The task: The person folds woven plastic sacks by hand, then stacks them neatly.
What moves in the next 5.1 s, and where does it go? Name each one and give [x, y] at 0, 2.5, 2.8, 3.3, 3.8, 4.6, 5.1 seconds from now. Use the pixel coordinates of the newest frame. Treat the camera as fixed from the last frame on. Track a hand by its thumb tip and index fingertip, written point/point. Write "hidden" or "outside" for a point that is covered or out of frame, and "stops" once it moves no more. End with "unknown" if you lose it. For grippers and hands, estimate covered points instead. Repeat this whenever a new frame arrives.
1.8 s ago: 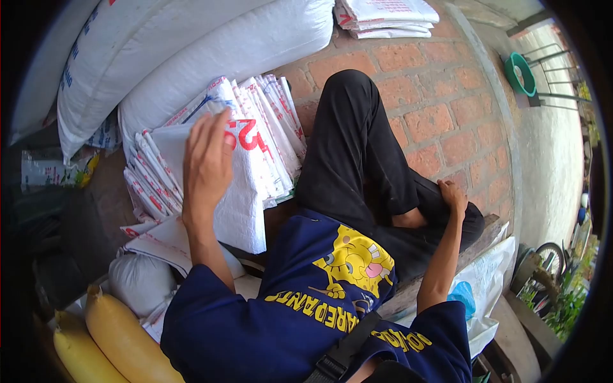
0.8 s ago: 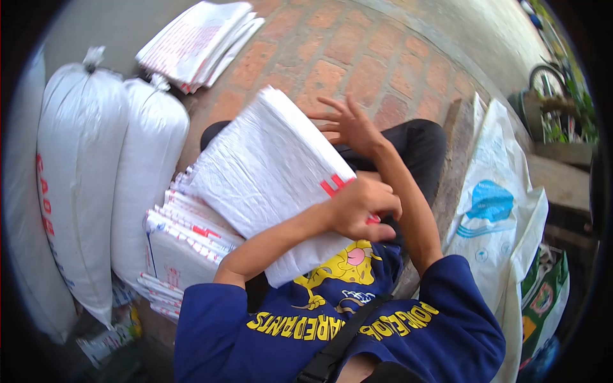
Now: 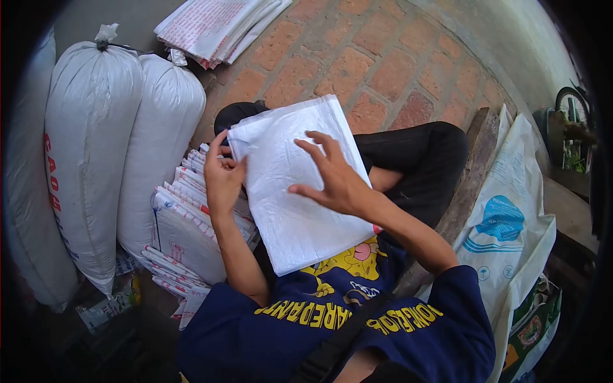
white woven sack with red print: [302, 187] hidden outside [418, 69] [419, 64] [423, 52] [409, 61]

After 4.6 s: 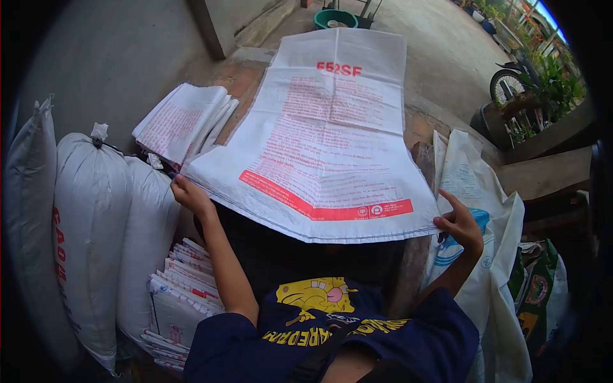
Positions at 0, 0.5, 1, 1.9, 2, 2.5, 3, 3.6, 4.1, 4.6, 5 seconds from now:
white woven sack with red print: [330, 129] [324, 139] [324, 141] [367, 155] [367, 158] [369, 159] [360, 153] [356, 153] [359, 163] [359, 162] [355, 160]
left hand: [175, 175]/[181, 175] [202, 177]/[199, 175] [203, 168]/[204, 168] [393, 258]/[421, 249] [395, 258]/[420, 246] [384, 268]/[400, 239] [344, 231]/[354, 223] [301, 211]/[298, 204] [306, 212]/[317, 198] [308, 195]/[300, 185] [290, 193]/[288, 187]
right hand: [436, 221]/[439, 193] [427, 224]/[424, 198] [425, 229]/[423, 194] [424, 255]/[438, 213] [422, 259]/[436, 216] [433, 250]/[423, 226] [417, 198]/[421, 180] [412, 214]/[412, 200] [418, 219]/[415, 208] [408, 206]/[418, 199] [388, 232]/[398, 203]

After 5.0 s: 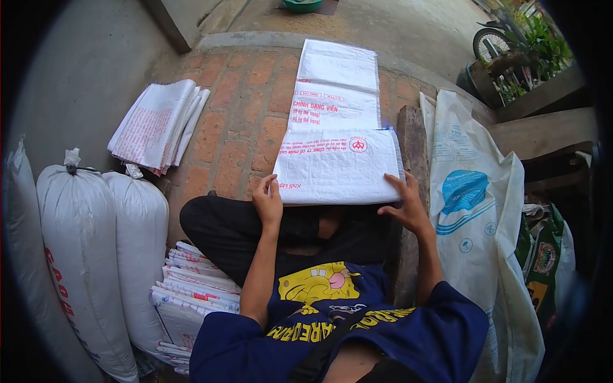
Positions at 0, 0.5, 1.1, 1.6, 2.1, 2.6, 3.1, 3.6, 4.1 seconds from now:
white woven sack with red print: [337, 134] [336, 127] [336, 136] [331, 187] [332, 160] [321, 159] [317, 206] [322, 194] [318, 195]
left hand: [273, 179]/[270, 173] [285, 195]/[273, 179] [279, 201]/[273, 191] [278, 233]/[292, 218] [302, 219]/[286, 192] [271, 215]/[265, 203] [273, 239]/[276, 225] [279, 215]/[265, 215] [273, 194]/[269, 205]
right hand: [383, 208]/[390, 176] [396, 175]/[396, 173] [411, 165]/[408, 165] [410, 197]/[400, 185] [383, 198]/[400, 171] [401, 186]/[402, 183] [394, 207]/[399, 171] [376, 207]/[386, 193] [384, 212]/[394, 195]

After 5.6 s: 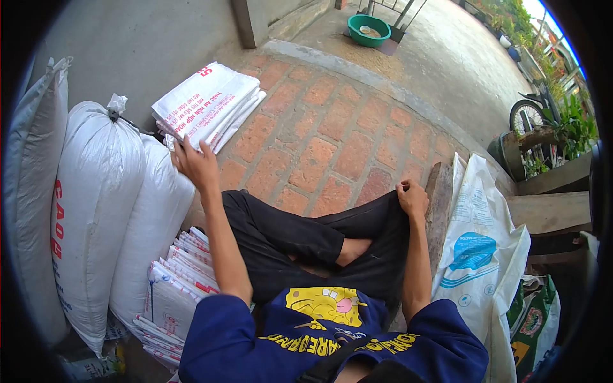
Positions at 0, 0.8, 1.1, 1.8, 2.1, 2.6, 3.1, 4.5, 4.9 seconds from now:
white woven sack with red print: [174, 302] [174, 302] [174, 302] [193, 306] [191, 306] [196, 310] [307, 253] [359, 211] [360, 208]
left hand: [202, 144]/[185, 137] [177, 279]/[156, 280] [191, 283]/[169, 289] [157, 288]/[154, 289] [156, 286]/[157, 286] [166, 281]/[171, 285] [363, 292]/[346, 286] [311, 197]/[305, 192] [294, 188]/[293, 185]
right hand: [399, 185]/[405, 184] [384, 186]/[391, 186] [383, 187]/[391, 186] [385, 184]/[393, 184] [385, 182]/[392, 182] [386, 181]/[392, 180] [375, 180]/[357, 180] [371, 234]/[387, 219] [358, 256]/[368, 232]

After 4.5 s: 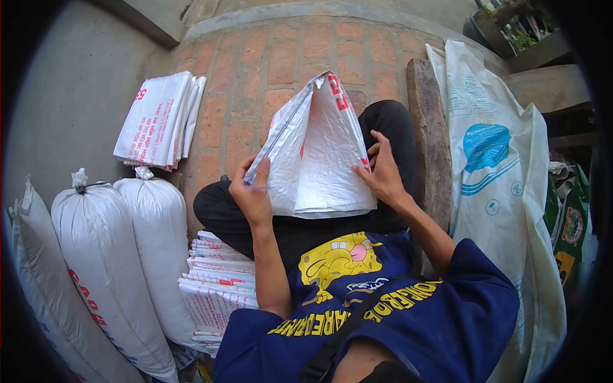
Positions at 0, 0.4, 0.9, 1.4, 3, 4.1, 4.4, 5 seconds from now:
white woven sack with red print: [314, 153] [307, 149] [308, 154] [309, 160] outside [322, 30] outside [280, 82]
left hand: [265, 159]/[259, 157] [241, 160]/[241, 157] [310, 181]/[299, 157] [278, 162]/[268, 157] unknown
right hand: [355, 167]/[367, 143] [347, 197]/[346, 168] [333, 188]/[321, 161] [358, 197]/[355, 194] unknown

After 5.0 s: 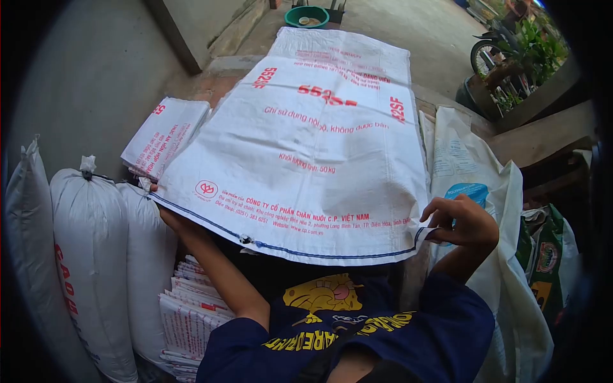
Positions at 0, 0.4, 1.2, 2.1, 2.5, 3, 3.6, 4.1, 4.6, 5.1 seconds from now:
white woven sack with red print: [321, 134] [311, 166] [357, 177] [356, 177] [357, 169] [353, 174] [349, 156] [348, 158] [341, 155] [317, 176]
left hand: [155, 186]/[173, 162] [162, 190]/[176, 171] [408, 259]/[413, 270] [368, 283]/[381, 254] [337, 263]/[342, 242] [254, 241]/[250, 229] [296, 199]/[288, 192] [299, 228]/[307, 195] [284, 208]/[285, 200] [281, 231]/[256, 201]
right hand: [432, 238]/[426, 220] [443, 272]/[427, 255] [406, 208]/[411, 186] [409, 237]/[394, 209] [412, 220]/[401, 213] [406, 220]/[398, 212] [397, 195]/[401, 186] [390, 226]/[385, 196] [400, 211]/[415, 174] [431, 202]/[413, 195]

